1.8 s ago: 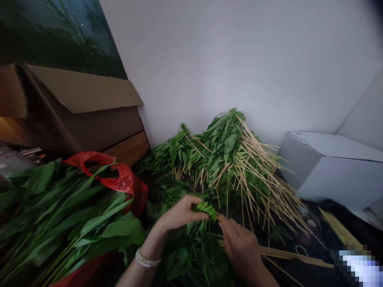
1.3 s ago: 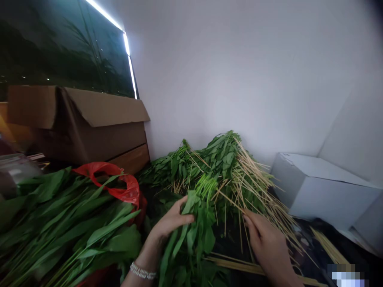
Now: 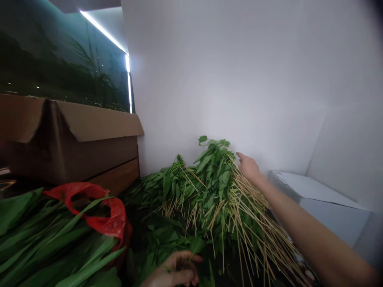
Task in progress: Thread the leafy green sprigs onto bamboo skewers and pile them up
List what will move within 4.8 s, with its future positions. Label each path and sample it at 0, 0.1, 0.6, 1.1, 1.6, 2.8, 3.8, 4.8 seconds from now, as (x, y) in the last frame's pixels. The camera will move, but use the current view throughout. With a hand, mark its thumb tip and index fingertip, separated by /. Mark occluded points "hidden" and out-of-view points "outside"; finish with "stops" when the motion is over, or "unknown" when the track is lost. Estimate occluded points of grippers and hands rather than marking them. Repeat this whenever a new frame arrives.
bunch of leafy green sprigs: hidden hidden hidden hidden hidden (187, 276) hidden outside
left hand: (192, 276)/(198, 260) (192, 274)/(198, 258) (169, 229)/(188, 229) (173, 233)/(195, 233) (180, 239)/(168, 219) (181, 238)/(191, 237) unknown
right hand: (235, 160)/(235, 155) (234, 167)/(236, 163) (250, 171)/(248, 165) (186, 269)/(181, 266) (227, 263)/(219, 258) outside outside outside

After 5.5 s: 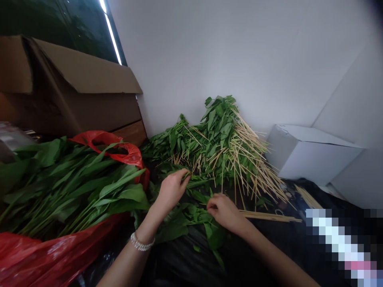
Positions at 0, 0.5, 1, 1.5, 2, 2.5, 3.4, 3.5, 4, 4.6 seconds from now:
bunch of leafy green sprigs: (184, 187) (184, 192) (185, 200) (178, 202) (176, 195) (175, 201) (186, 205) (188, 204) (196, 199) (167, 191)
left hand: (192, 178)/(193, 177) (198, 179)/(198, 179) (197, 185)/(197, 187) (189, 172)/(190, 176) (188, 174)/(187, 173) (189, 179)/(189, 183) (201, 189)/(202, 191) (205, 189)/(205, 189) (194, 174)/(194, 177) (166, 161)/(166, 161)
right hand: (213, 210)/(209, 212) (218, 195)/(214, 197) (224, 202)/(222, 204) (226, 195)/(223, 196) (209, 205)/(210, 207) (211, 213)/(209, 215) (212, 196)/(209, 199) (211, 197)/(208, 200) (216, 213)/(215, 215) (208, 216)/(205, 216)

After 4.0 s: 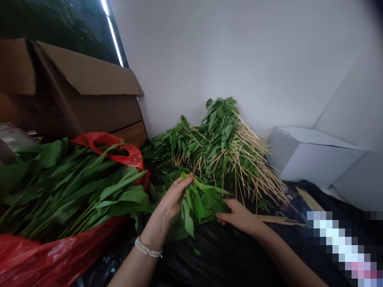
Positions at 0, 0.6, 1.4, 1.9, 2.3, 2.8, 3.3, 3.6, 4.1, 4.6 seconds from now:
bunch of leafy green sprigs: (196, 201) (167, 193) (156, 192) (162, 211) (171, 203) (166, 208) (168, 201) (172, 203) (178, 185) (183, 184)
left hand: (195, 176)/(195, 179) (167, 163)/(167, 163) (167, 172)/(166, 175) (158, 212)/(165, 215) (170, 199)/(170, 198) (169, 210)/(171, 211) (173, 197)/(173, 197) (176, 196)/(177, 200) (184, 181)/(183, 180) (189, 182)/(189, 179)
right hand: (217, 216)/(216, 217) (209, 219)/(206, 219) (202, 202)/(201, 205) (189, 217)/(186, 220) (194, 220)/(193, 224) (190, 221)/(191, 227) (195, 181)/(195, 180) (198, 177)/(197, 179) (205, 181)/(207, 188) (207, 186)/(207, 191)

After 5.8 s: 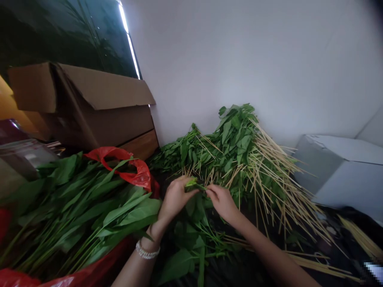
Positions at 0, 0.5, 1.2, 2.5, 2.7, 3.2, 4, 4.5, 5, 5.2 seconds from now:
bunch of leafy green sprigs: (193, 198) (185, 196) (179, 195) (186, 222) (184, 229) (182, 234) (178, 207) (170, 206) (172, 210) (172, 210)
left hand: (197, 188)/(197, 185) (188, 181)/(188, 183) (183, 183)/(182, 186) (187, 219)/(186, 219) (181, 231)/(181, 231) (179, 237)/(179, 238) (184, 188)/(187, 187) (171, 183)/(172, 178) (179, 191)/(180, 188) (179, 192)/(181, 189)

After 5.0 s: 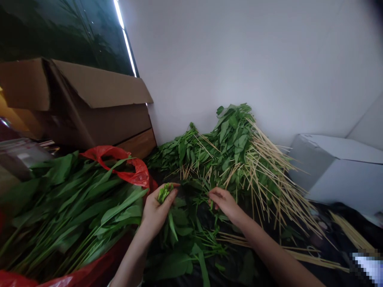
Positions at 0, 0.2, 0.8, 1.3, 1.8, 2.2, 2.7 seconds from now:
bunch of leafy green sprigs: (171, 209) (170, 209) (171, 211) (173, 210) (175, 199) (181, 214) (198, 226)
left hand: (177, 190)/(179, 187) (178, 191)/(180, 188) (179, 194)/(182, 194) (182, 194)/(185, 193) (181, 180)/(183, 179) (180, 180)/(183, 183) (203, 195)/(202, 197)
right hand: (210, 195)/(207, 199) (209, 200)/(205, 203) (217, 222)/(210, 226) (207, 194)/(204, 196) (204, 194)/(196, 192) (211, 194)/(202, 193) (182, 237)/(181, 203)

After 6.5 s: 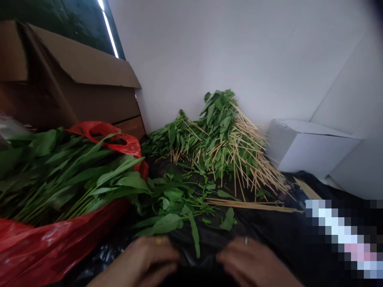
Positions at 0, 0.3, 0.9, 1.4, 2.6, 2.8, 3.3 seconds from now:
short green stem piece: hidden hidden (196, 165) (202, 168) (206, 172) (206, 174) (210, 180)
left hand: (176, 250)/(183, 251) (196, 179)/(201, 179) (195, 167)/(198, 164) (204, 168)/(206, 169) (208, 170)/(208, 170) (208, 173)/(206, 175) (204, 169)/(207, 171)
right hand: (225, 240)/(219, 247) (215, 197)/(214, 202) (219, 186)/(213, 188) (224, 183)/(216, 176) (220, 184)/(214, 178) (221, 184)/(214, 179) (218, 186)/(212, 183)

